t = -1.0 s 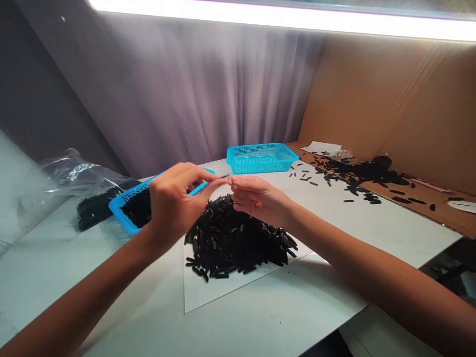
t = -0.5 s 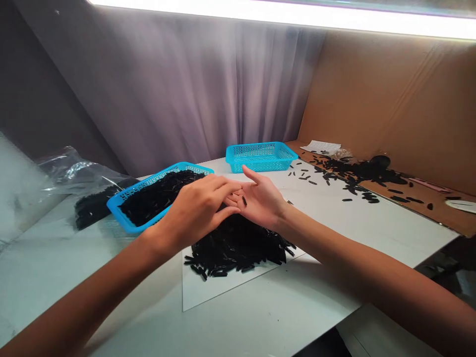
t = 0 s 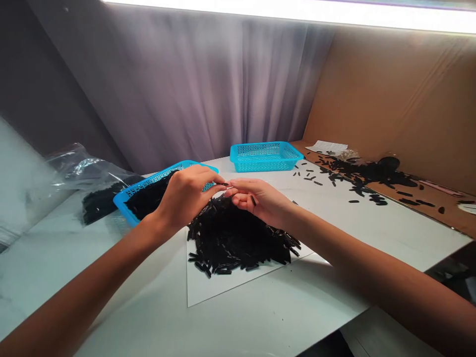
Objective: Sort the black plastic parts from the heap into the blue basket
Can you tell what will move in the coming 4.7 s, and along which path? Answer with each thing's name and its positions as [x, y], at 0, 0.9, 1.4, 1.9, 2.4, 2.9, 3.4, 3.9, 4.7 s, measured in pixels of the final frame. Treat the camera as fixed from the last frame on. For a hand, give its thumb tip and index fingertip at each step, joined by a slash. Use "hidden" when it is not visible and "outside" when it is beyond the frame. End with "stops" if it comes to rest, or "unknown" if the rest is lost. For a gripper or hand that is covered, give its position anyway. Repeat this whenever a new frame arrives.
small black plastic part: [253, 200] [256, 195] [254, 194] [252, 197] [243, 193] [232, 189] [230, 178] hidden hidden
left hand: [225, 187]/[224, 184] [231, 179]/[228, 181] [232, 180]/[228, 183] [204, 167]/[200, 169] [244, 205]/[244, 198] [235, 189]/[236, 188] [229, 181]/[228, 178] [187, 169]/[186, 164] [228, 190]/[231, 190]
right hand: [228, 183]/[225, 186] [232, 175]/[238, 186] [236, 175]/[241, 183] [234, 174]/[234, 180] [247, 157]/[228, 172] [236, 168]/[228, 174] [233, 178]/[238, 184] [229, 202]/[228, 191] [229, 192]/[229, 193]

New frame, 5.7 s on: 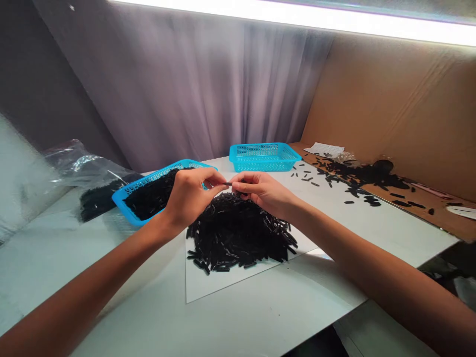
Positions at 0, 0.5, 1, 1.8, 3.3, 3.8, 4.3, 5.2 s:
left hand: [229, 184]/[226, 185] [230, 184]/[227, 185] [186, 164]/[183, 156] [228, 191]/[226, 192] [233, 191]/[228, 197] [231, 189]/[228, 195] [234, 182]/[230, 191] [232, 187]/[227, 185]
right hand: [231, 186]/[233, 188] [233, 182]/[235, 188] [236, 182]/[230, 178] [229, 189]/[227, 187] [231, 182]/[229, 190] [231, 180]/[233, 187] stops

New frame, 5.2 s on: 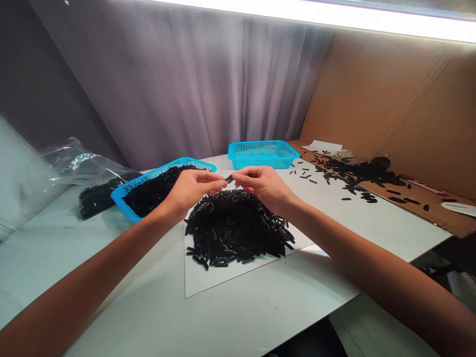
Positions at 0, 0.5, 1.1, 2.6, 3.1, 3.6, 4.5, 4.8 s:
small black plastic part: [229, 178] [230, 180] [229, 184] [214, 166] hidden hidden hidden hidden
left hand: [229, 184]/[226, 183] [233, 183]/[230, 187] [234, 187]/[233, 189] [213, 168]/[212, 172] [232, 192]/[234, 183] [237, 205]/[238, 195] [228, 190]/[228, 189] [230, 190]/[233, 192]
right hand: [231, 175]/[233, 182] [231, 177]/[233, 182] [229, 180]/[229, 185] [235, 174]/[230, 175] [239, 168]/[222, 178] [237, 170]/[220, 181] [233, 190]/[221, 182] [235, 191]/[222, 181]

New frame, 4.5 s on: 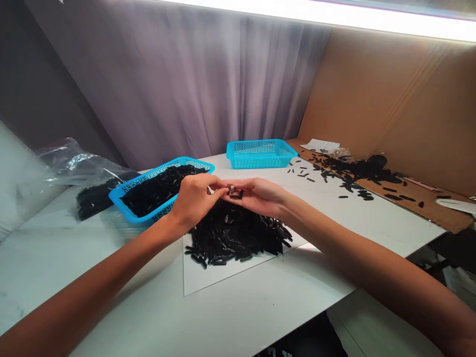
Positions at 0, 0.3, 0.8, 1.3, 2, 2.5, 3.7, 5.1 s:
left hand: [226, 189]/[227, 188] [228, 189]/[231, 191] [227, 191]/[230, 190] [227, 191]/[233, 188] [235, 195]/[236, 194] [235, 198]/[236, 203] [227, 189]/[235, 184] [230, 195]/[243, 191]
right hand: [231, 189]/[219, 181] [233, 190]/[220, 180] [231, 188]/[222, 181] [230, 188]/[216, 179] [232, 189]/[221, 180] [229, 190]/[228, 186] [231, 189]/[222, 180] [231, 188]/[219, 176]

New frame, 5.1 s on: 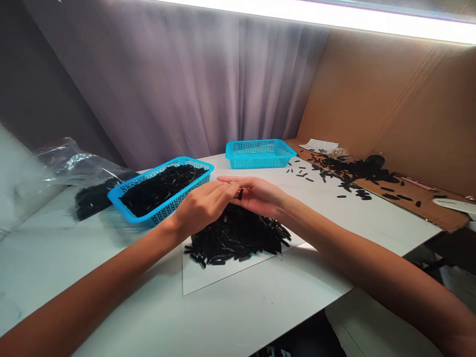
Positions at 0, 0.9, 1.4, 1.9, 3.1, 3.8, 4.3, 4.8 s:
handful of black plastic parts: [239, 193] [238, 191] [237, 189] [239, 191] [235, 186] [228, 183] stops
left hand: [229, 195]/[241, 190] [228, 193]/[238, 187] [228, 190]/[234, 182] [227, 191]/[236, 188] [225, 186]/[227, 174] [224, 185]/[216, 169] [226, 186]/[223, 179] [227, 186]/[226, 184]

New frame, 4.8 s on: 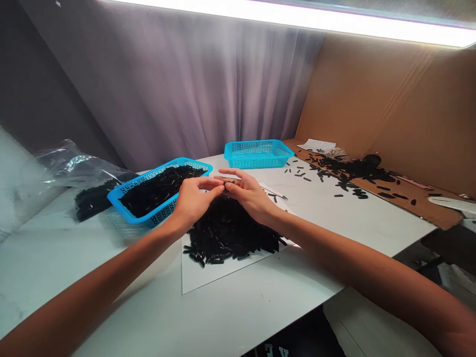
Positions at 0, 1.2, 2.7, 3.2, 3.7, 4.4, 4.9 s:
handful of black plastic parts: [226, 185] [231, 184] [234, 193] [232, 194] [232, 194] hidden hidden
left hand: [226, 186]/[224, 184] [225, 186]/[226, 184] [226, 193]/[232, 191] [226, 197]/[232, 196] [227, 199]/[234, 198] [228, 193]/[231, 194] [225, 197]/[231, 198]
right hand: [223, 184]/[218, 172] [229, 181]/[222, 167] [225, 184]/[218, 176] [224, 187]/[215, 180] [225, 185]/[214, 179] [225, 187]/[223, 190] [227, 184]/[214, 184]

